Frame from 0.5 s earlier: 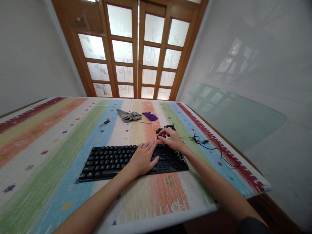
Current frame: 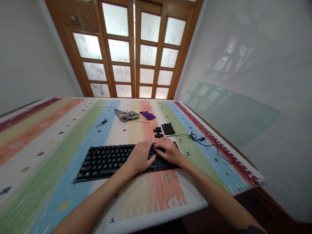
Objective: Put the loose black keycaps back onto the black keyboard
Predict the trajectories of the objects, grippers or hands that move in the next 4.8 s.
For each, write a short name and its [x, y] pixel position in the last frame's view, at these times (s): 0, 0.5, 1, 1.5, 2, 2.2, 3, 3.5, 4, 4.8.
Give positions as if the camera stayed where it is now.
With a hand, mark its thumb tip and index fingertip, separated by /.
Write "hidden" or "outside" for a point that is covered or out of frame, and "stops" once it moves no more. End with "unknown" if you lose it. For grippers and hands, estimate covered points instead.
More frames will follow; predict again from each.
black keycap: [155, 131] [155, 131] [155, 131] [155, 131] [155, 131] [155, 131] [155, 130] [155, 137] [156, 149] [156, 149]
left hand: [154, 155]/[155, 144] [155, 155]/[156, 146] [154, 155]/[155, 146] [154, 155]/[156, 149] [154, 155]/[156, 151] [155, 155]/[156, 150] [155, 154]/[155, 145] [155, 155]/[155, 146] [156, 156]/[154, 149] [155, 155]/[157, 153]
right hand: [155, 149]/[154, 150] [155, 149]/[152, 150] [155, 149]/[155, 153] [156, 152]/[154, 154] [156, 153]/[154, 155] [156, 151]/[154, 154] [155, 131]/[154, 132] [156, 138]/[155, 139] [157, 153]/[156, 155] [157, 153]/[154, 154]

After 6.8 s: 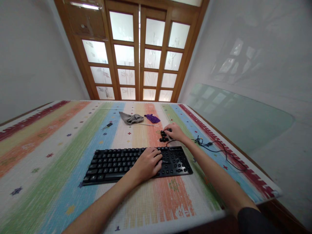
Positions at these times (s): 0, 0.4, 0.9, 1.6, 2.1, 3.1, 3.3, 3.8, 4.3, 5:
black keycap: [162, 132] [162, 131] [160, 131] [165, 151] [165, 151] hidden hidden hidden hidden hidden
black keycap: [163, 135] [163, 135] [163, 135] [163, 135] [163, 135] [163, 135] [163, 134] [161, 133] [167, 148] [165, 153]
right hand: [165, 131]/[163, 132] [162, 131]/[161, 133] [161, 132]/[160, 131] [166, 153]/[166, 154] [165, 153]/[164, 154] [165, 135]/[163, 136] [163, 134]/[162, 135] [163, 133]/[161, 133] [168, 149]/[168, 146] [167, 156]/[166, 155]

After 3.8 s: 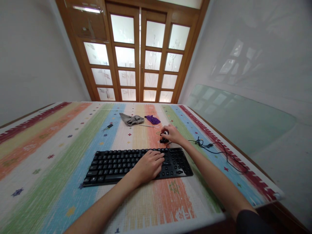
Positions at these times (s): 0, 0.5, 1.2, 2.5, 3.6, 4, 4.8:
black keycap: [161, 134] [167, 149] [165, 155] [165, 155] hidden hidden hidden
black keycap: [165, 133] [165, 133] [165, 133] [165, 133] [164, 127] [165, 137] [167, 154]
right hand: [163, 135]/[161, 134] [168, 151]/[168, 148] [167, 157]/[166, 157] [166, 156]/[166, 157] [163, 129]/[162, 128] [165, 140]/[165, 141] [168, 156]/[166, 157]

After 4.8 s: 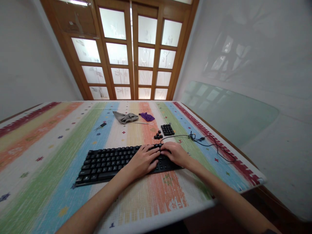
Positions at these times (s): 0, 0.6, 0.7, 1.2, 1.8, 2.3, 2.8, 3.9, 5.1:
right hand: [162, 151]/[160, 152] [162, 150]/[161, 151] [162, 149]/[160, 150] [163, 150]/[160, 152] [161, 150]/[158, 152] [162, 151]/[160, 150] [162, 151]/[159, 149] [164, 147]/[160, 149] [163, 132]/[162, 131]

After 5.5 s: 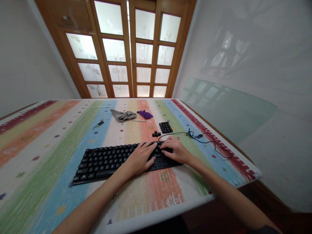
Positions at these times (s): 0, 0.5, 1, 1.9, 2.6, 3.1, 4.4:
left hand: [155, 158]/[158, 145] [155, 158]/[160, 147] [156, 159]/[161, 149] [155, 159]/[160, 153] stops
right hand: [163, 151]/[160, 151] [162, 151]/[158, 152] [162, 152]/[160, 154] [162, 151]/[159, 152] [161, 151]/[160, 153] [162, 151]/[161, 154] [157, 129]/[158, 130]

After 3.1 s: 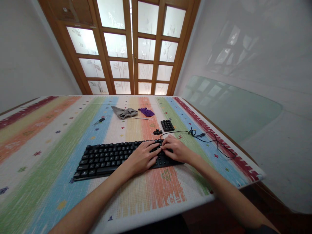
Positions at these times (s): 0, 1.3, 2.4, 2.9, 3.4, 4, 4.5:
black keycap: [157, 130] [157, 129] [157, 131] [162, 148] [158, 155] stops
left hand: [157, 158]/[162, 151] [157, 158]/[162, 151] [156, 157]/[161, 149] [156, 159]/[161, 153] [157, 160]/[157, 159] stops
right hand: [163, 149]/[162, 152] [158, 127]/[159, 128] [157, 131]/[157, 133] [163, 149]/[162, 150] [158, 156]/[158, 158] [161, 158]/[156, 158] [163, 159]/[159, 158]

